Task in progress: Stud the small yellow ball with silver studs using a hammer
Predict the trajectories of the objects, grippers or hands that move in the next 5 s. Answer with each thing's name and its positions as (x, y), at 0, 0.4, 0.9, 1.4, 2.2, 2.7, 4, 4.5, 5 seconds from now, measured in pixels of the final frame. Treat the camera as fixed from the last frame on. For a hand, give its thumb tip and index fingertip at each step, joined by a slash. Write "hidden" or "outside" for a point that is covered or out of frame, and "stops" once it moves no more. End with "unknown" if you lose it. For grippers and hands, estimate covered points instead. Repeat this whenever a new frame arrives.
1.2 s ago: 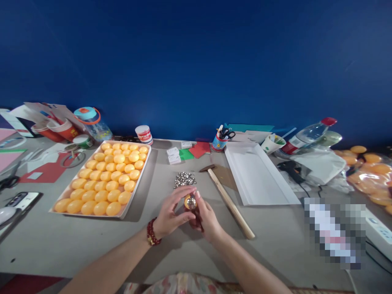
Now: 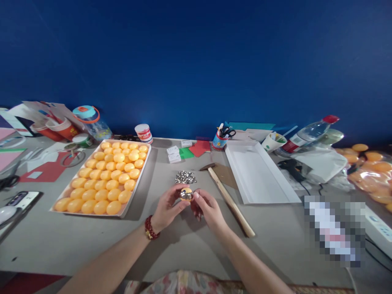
left hand: (188, 201)/(187, 187) (189, 204)/(190, 189) (187, 203)/(193, 188) (187, 201)/(191, 191) (185, 200)/(187, 183) (188, 201)/(192, 191) stops
right hand: (195, 192)/(194, 203) (194, 196)/(191, 202) (193, 196)/(189, 201) (197, 191)/(192, 201) (195, 192)/(191, 194) (197, 190)/(192, 195) (198, 194)/(193, 194) (197, 195)/(188, 196) (194, 196)/(187, 199)

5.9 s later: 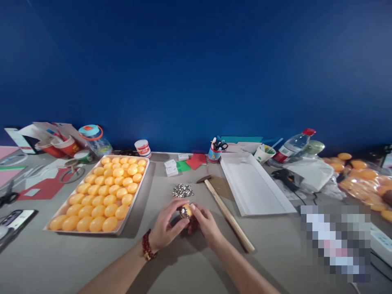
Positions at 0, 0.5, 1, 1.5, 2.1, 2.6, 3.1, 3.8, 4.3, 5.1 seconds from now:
small yellow ball with silver studs: (186, 212) (182, 200) (183, 207) (179, 211) (180, 211) (177, 205) (181, 210) stops
left hand: (185, 219)/(188, 204) (182, 205)/(183, 195) (179, 207)/(184, 198) (179, 210)/(178, 207) (172, 204)/(179, 207) (177, 209)/(178, 199) (182, 215)/(183, 203) (178, 212)/(182, 201) (178, 210)/(181, 199) (181, 215)/(183, 202)
right hand: (191, 204)/(186, 212) (192, 202)/(192, 211) (188, 208)/(189, 205) (180, 219)/(181, 205) (183, 215)/(181, 206) (199, 197)/(197, 195) (196, 198)/(191, 199) (191, 205)/(193, 207) (191, 207)/(191, 211) (189, 211)/(190, 213)

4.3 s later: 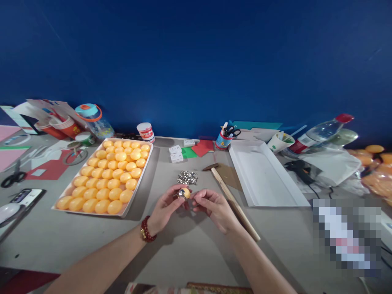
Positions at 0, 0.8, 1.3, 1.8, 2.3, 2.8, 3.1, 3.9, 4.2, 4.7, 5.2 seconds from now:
small yellow ball with silver studs: (184, 194) (187, 197) (186, 197) (186, 198) (186, 198) (185, 198) (186, 198) (187, 200) stops
left hand: (183, 198)/(187, 187) (187, 204)/(188, 191) (187, 203)/(188, 191) (186, 204)/(188, 192) (186, 202)/(189, 192) (187, 202)/(189, 192) (187, 202)/(190, 192) (186, 202)/(191, 195) stops

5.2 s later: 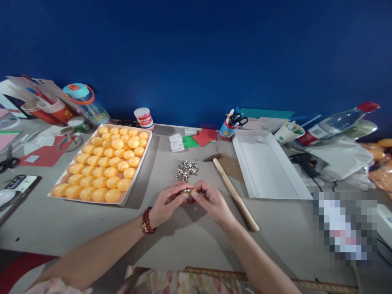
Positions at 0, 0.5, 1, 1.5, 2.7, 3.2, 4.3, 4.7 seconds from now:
small yellow ball with silver studs: (188, 194) (188, 194) (188, 195) (188, 194) (174, 178) stops
wooden-handled hammer: (232, 189) (232, 189) (232, 189) (232, 189) (211, 196) stops
left hand: (185, 195)/(192, 188) (185, 195)/(192, 189) (185, 195)/(192, 188) (186, 195)/(192, 189) (176, 182)/(177, 167) (175, 181)/(176, 170) (177, 184)/(179, 170) (178, 186)/(180, 172)
right hand: (192, 192)/(195, 196) (192, 192)/(195, 197) (192, 192)/(195, 198) (192, 193)/(195, 197) (206, 196)/(200, 192) stops

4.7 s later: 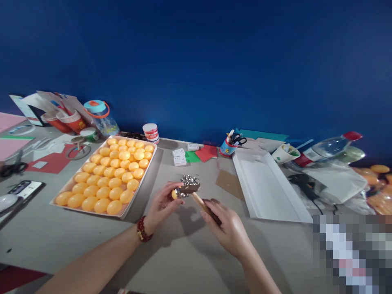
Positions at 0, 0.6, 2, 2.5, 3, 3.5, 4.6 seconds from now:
wooden-handled hammer: (210, 213) (211, 215) (209, 216) (210, 214) (210, 214) (208, 214) (238, 208)
left hand: (181, 200)/(184, 186) (178, 197)/(181, 185) (174, 192)/(178, 184) (176, 194)/(181, 185) (178, 196)/(182, 186) (175, 193)/(180, 184) (176, 194)/(181, 188)
right hand: (206, 212)/(201, 208) (206, 214)/(199, 207) (203, 213)/(198, 208) (205, 212)/(200, 208) (205, 212)/(200, 208) (203, 212)/(199, 208) (226, 195)/(224, 187)

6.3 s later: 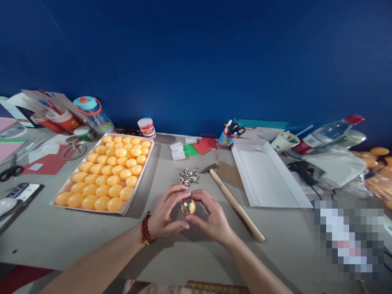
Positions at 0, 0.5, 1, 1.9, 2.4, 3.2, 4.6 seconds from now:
small yellow ball with silver studs: (188, 207) (190, 209) (190, 209) (189, 208) (190, 206) (189, 205) (185, 198)
left hand: (188, 227)/(190, 194) (188, 218)/(194, 198) (190, 219)/(194, 198) (192, 221)/(191, 198) (190, 216)/(191, 197) (188, 214)/(192, 198) (185, 205)/(187, 191)
right hand: (187, 218)/(188, 199) (191, 221)/(190, 200) (191, 218)/(190, 202) (189, 220)/(191, 194) (192, 213)/(191, 193) (204, 192)/(199, 189) (202, 191)/(200, 186)

